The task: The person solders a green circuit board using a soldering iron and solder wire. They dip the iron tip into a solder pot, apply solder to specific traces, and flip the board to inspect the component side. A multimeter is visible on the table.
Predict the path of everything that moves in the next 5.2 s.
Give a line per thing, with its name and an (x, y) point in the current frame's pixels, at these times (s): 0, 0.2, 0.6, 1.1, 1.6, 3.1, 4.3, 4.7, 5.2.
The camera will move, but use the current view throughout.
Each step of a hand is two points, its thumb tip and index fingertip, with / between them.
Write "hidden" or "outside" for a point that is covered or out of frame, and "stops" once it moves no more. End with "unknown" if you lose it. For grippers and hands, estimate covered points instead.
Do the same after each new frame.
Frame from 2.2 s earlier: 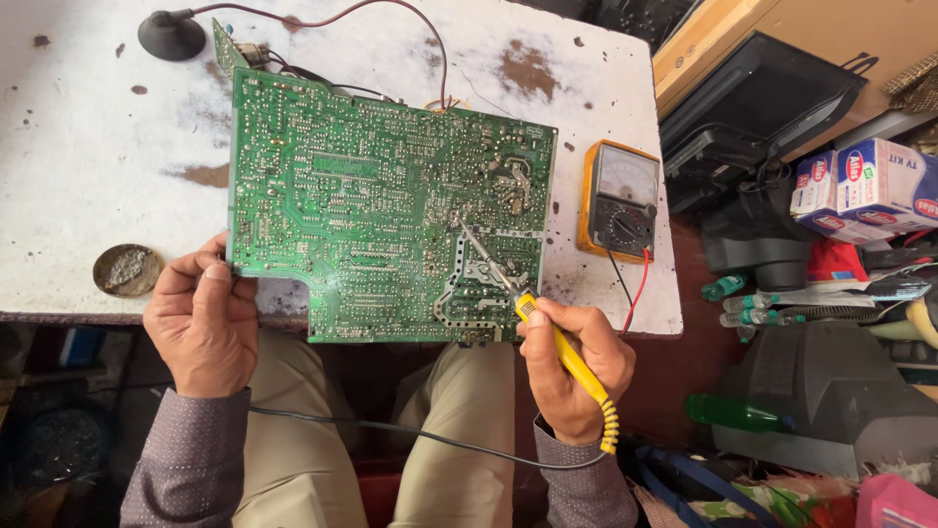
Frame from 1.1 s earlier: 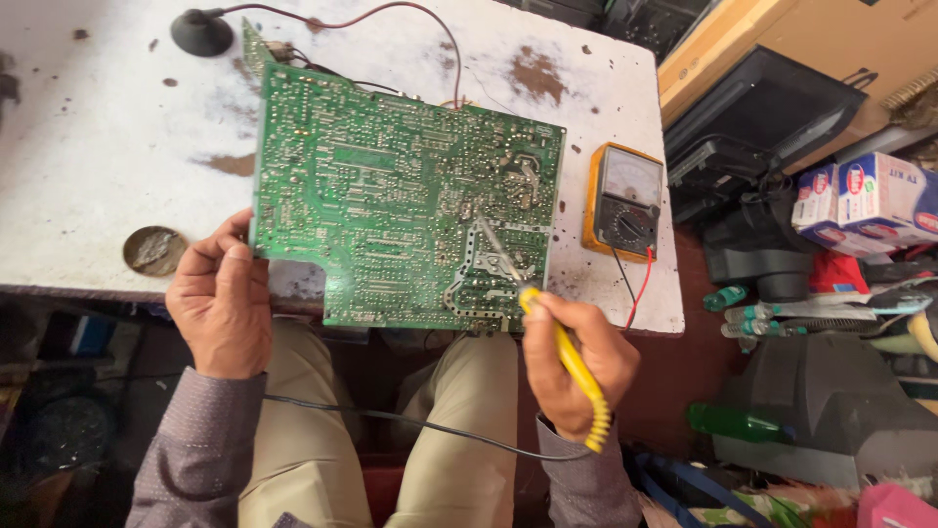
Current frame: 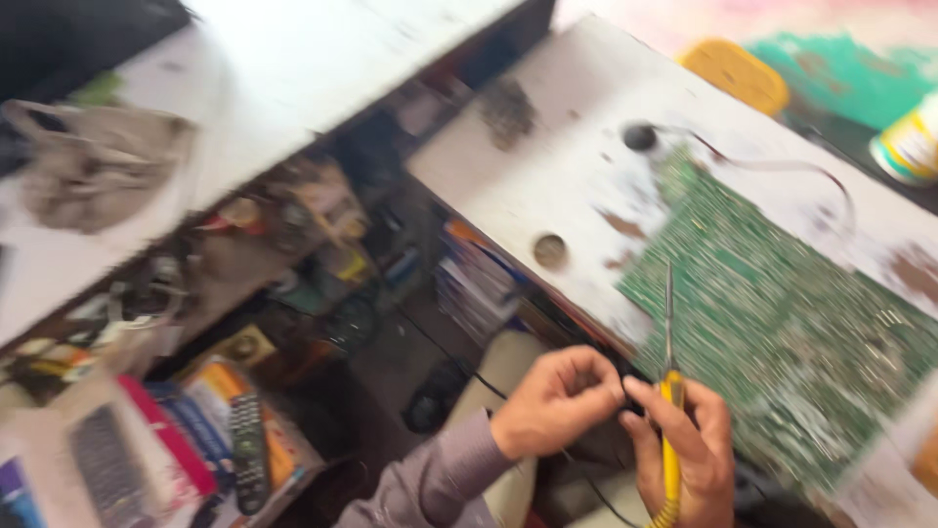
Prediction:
yellow soldering iron: (671, 418) (623, 383) (462, 230) (425, 194) (405, 165) stops
tiny electronic component with leads: (624, 393) (575, 375) (417, 335) (408, 342) (515, 372) (558, 363) (544, 329) (544, 332) (514, 308)
left hand: (614, 391)/(614, 391) (566, 379)/(565, 382) (408, 337)/(412, 339) (397, 346)/(402, 346) (508, 372)/(504, 376) (547, 364)/(542, 364) (534, 331)/(541, 332) (532, 332)/(536, 328) (495, 304)/(504, 307)
right hand: (626, 420)/(635, 390) (582, 380)/(589, 362) (457, 232)/(466, 207) (454, 213)/(450, 165) (522, 391)/(526, 362) (570, 373)/(567, 366) (555, 339)/(553, 329) (556, 346)/(549, 333) (534, 324)/(522, 315)

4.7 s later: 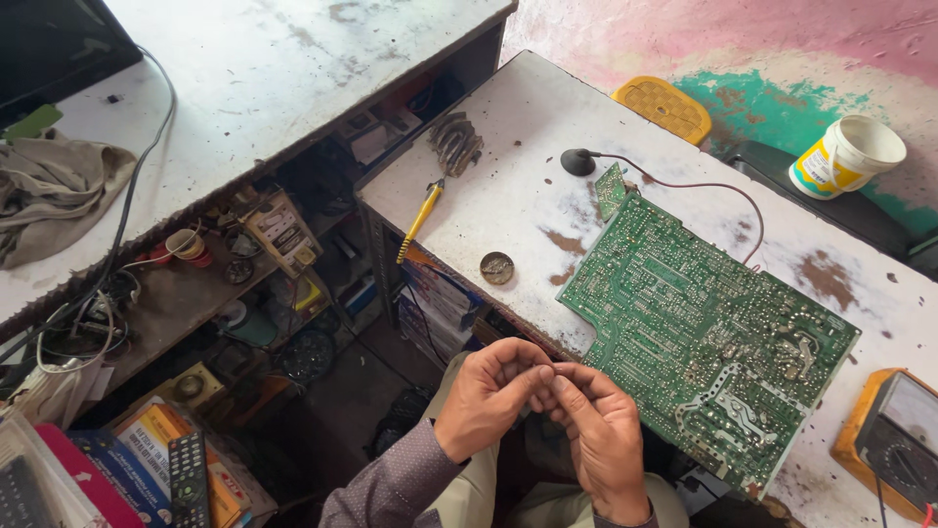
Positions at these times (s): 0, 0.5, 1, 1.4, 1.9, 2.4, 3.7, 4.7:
tiny electronic component with leads: (554, 370) (524, 347) (529, 370) (547, 394) (562, 408) (572, 414) (567, 393) (554, 366)
left hand: (544, 371)/(547, 366) (506, 345)/(514, 347) (518, 366)/(522, 371) (535, 389)/(534, 402) (546, 403)/(544, 409) (557, 411)/(557, 412) (555, 393)/(554, 399) (511, 357)/(514, 367)
right hand: (564, 382)/(556, 370) (545, 362)/(532, 353) (533, 384)/(536, 373) (552, 407)/(557, 399) (572, 418)/(570, 409) (581, 422)/(577, 418) (580, 402)/(577, 394) (559, 383)/(558, 370)

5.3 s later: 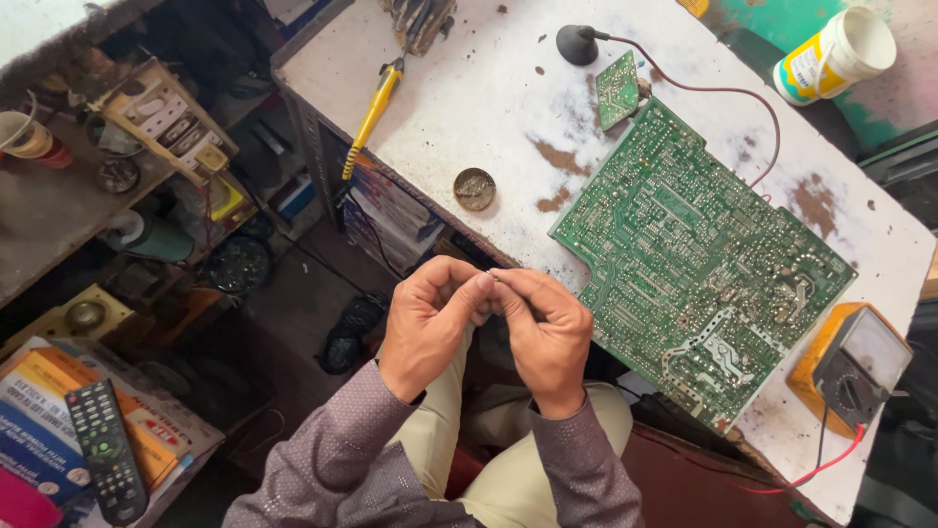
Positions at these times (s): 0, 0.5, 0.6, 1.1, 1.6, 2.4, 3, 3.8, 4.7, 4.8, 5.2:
small round flux tin: (473, 189) (473, 189) (464, 175) (463, 232) (466, 241) (473, 250) (476, 253) (493, 267) (475, 229) (486, 236) (560, 297)
tiny electronic component with leads: (490, 274) (528, 196) (525, 190) (483, 216) (464, 217) (473, 229) (490, 235) (500, 244) (547, 270) (553, 273) (577, 286)
left hand: (484, 280)/(485, 286) (479, 203)/(447, 158) (475, 200)/(448, 151) (458, 247)/(460, 210) (468, 261)/(467, 220) (477, 273)/(472, 228) (481, 278)/(474, 231) (499, 292)/(492, 244) (478, 248)/(467, 202) (485, 259)/(481, 211) (540, 321)/(550, 264)
right hand: (496, 284)/(498, 268) (532, 205)/(535, 190) (532, 200)/(537, 187) (490, 217)/(491, 207) (474, 222)/(474, 213) (483, 235)/(485, 226) (499, 241)/(502, 234) (509, 249)/(515, 244) (575, 265)/(580, 252) (571, 269)/(578, 258) (583, 288)/(594, 282)

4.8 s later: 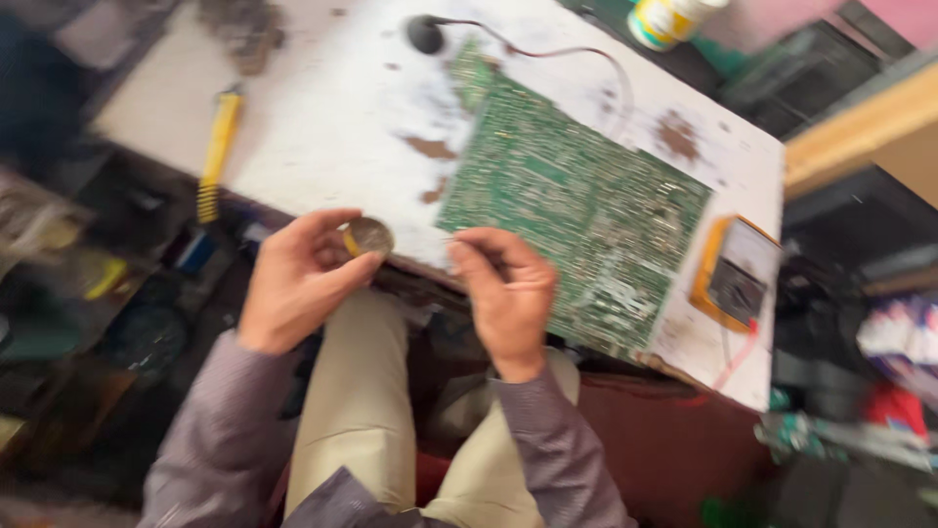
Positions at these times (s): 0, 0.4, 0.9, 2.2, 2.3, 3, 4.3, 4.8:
large green and brown circuit board: (575, 213) (575, 213) (575, 213) (566, 229) (566, 222) (637, 324) (581, 309) (581, 309)
small round flux tin: (366, 238) (442, 278) (461, 287) (371, 221) stops
tiny electronic component with leads: (438, 256) (462, 263) (489, 275) hidden hidden hidden (735, 402) (681, 374)
small wired circuit board: (471, 73) (471, 73) (471, 73) (471, 73) (471, 73) (471, 73) (502, 351) (530, 242)
left hand: (376, 260)/(363, 214) (437, 306)/(437, 249) (454, 311)/(457, 257) (482, 188)/(488, 158) (482, 175)/(490, 143) (875, 296)/(817, 265) (615, 394)/(621, 372) (529, 311)/(523, 242)
right hand: (457, 247)/(461, 236) (470, 264)/(477, 255) (496, 269)/(500, 266) (656, 360)/(657, 355) (653, 363)/(654, 358) (579, 375)/(569, 359) (742, 414)/(745, 417) (690, 380)/(696, 373)

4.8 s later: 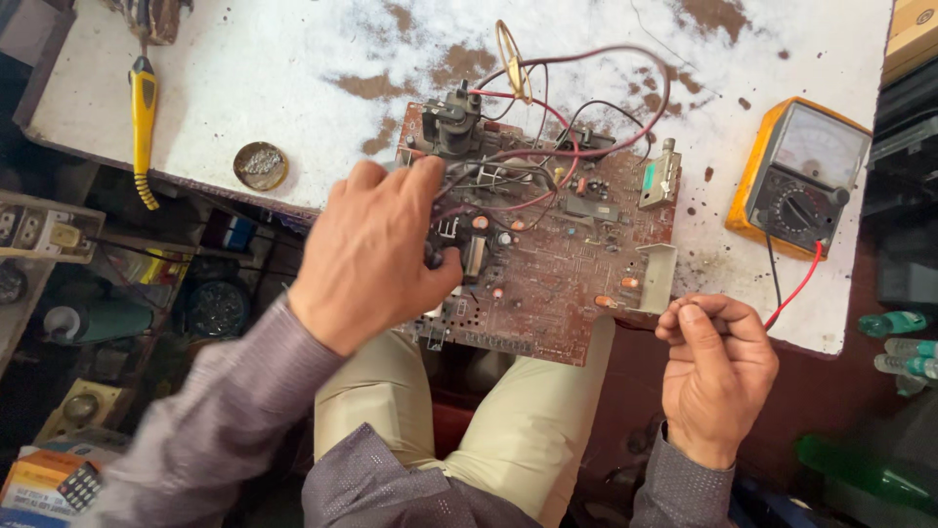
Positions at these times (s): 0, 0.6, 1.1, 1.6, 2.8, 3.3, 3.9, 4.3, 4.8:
large green and brown circuit board: (535, 242) (535, 242) (535, 242) (535, 242) (504, 231) (503, 227) (504, 228) (513, 210) (516, 211)
tiny electronic component with leads: (680, 305) (682, 309) (689, 302) (671, 300) (595, 282) (608, 323) (596, 298) (556, 260) (542, 251)
small wired circuit board: (471, 156) outside (511, 24) stops
left hand: (450, 247)/(427, 163) (493, 49)/(464, 22) (441, 179)/(419, 147) outside/(413, 6) (362, 246)/(362, 237) (360, 252)/(360, 242) (451, 304)/(382, 187) (461, 314)/(406, 216) (465, 316)/(405, 233)
right hand: (693, 312)/(699, 303) (696, 314)/(705, 306) (702, 310)/(712, 309) (680, 305)/(689, 303) (606, 294)/(608, 282) (616, 333)/(623, 321) (608, 311)/(615, 281) (567, 271)/(570, 254) (550, 261)/(553, 247)

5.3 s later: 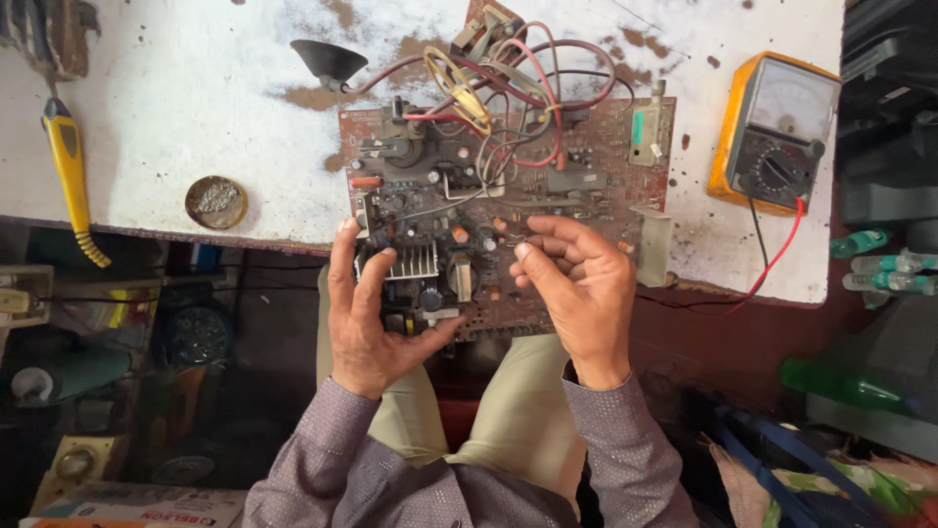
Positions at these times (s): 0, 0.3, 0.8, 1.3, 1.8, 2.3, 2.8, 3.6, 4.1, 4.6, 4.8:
large green and brown circuit board: (503, 217) (507, 215) (503, 205) (497, 198) (491, 196) (496, 199) (498, 205) (490, 217) stops
tiny electronic component with leads: (520, 242) (531, 242) (497, 218) (476, 203) (477, 197) (477, 199) (474, 198) (511, 316) (512, 336) (512, 306) (510, 301)
left hand: (456, 316)/(385, 251) (454, 312)/(383, 251) (457, 305)/(386, 245) (458, 303)/(387, 240) (456, 301)/(384, 238) (457, 304)/(386, 237) (457, 304)/(384, 235) (464, 335)/(420, 289) (505, 349)/(504, 343) (505, 322)/(502, 314) (503, 318)/(502, 308)
right hand: (528, 249)/(530, 229) (536, 250)/(539, 229) (505, 227)/(504, 207) (485, 212)/(484, 189) (485, 204)/(485, 193) (488, 205)/(486, 196) (485, 203)/(482, 195) (527, 317)/(519, 306) (530, 346)/(523, 331) (533, 319)/(525, 309) (534, 310)/(528, 300)

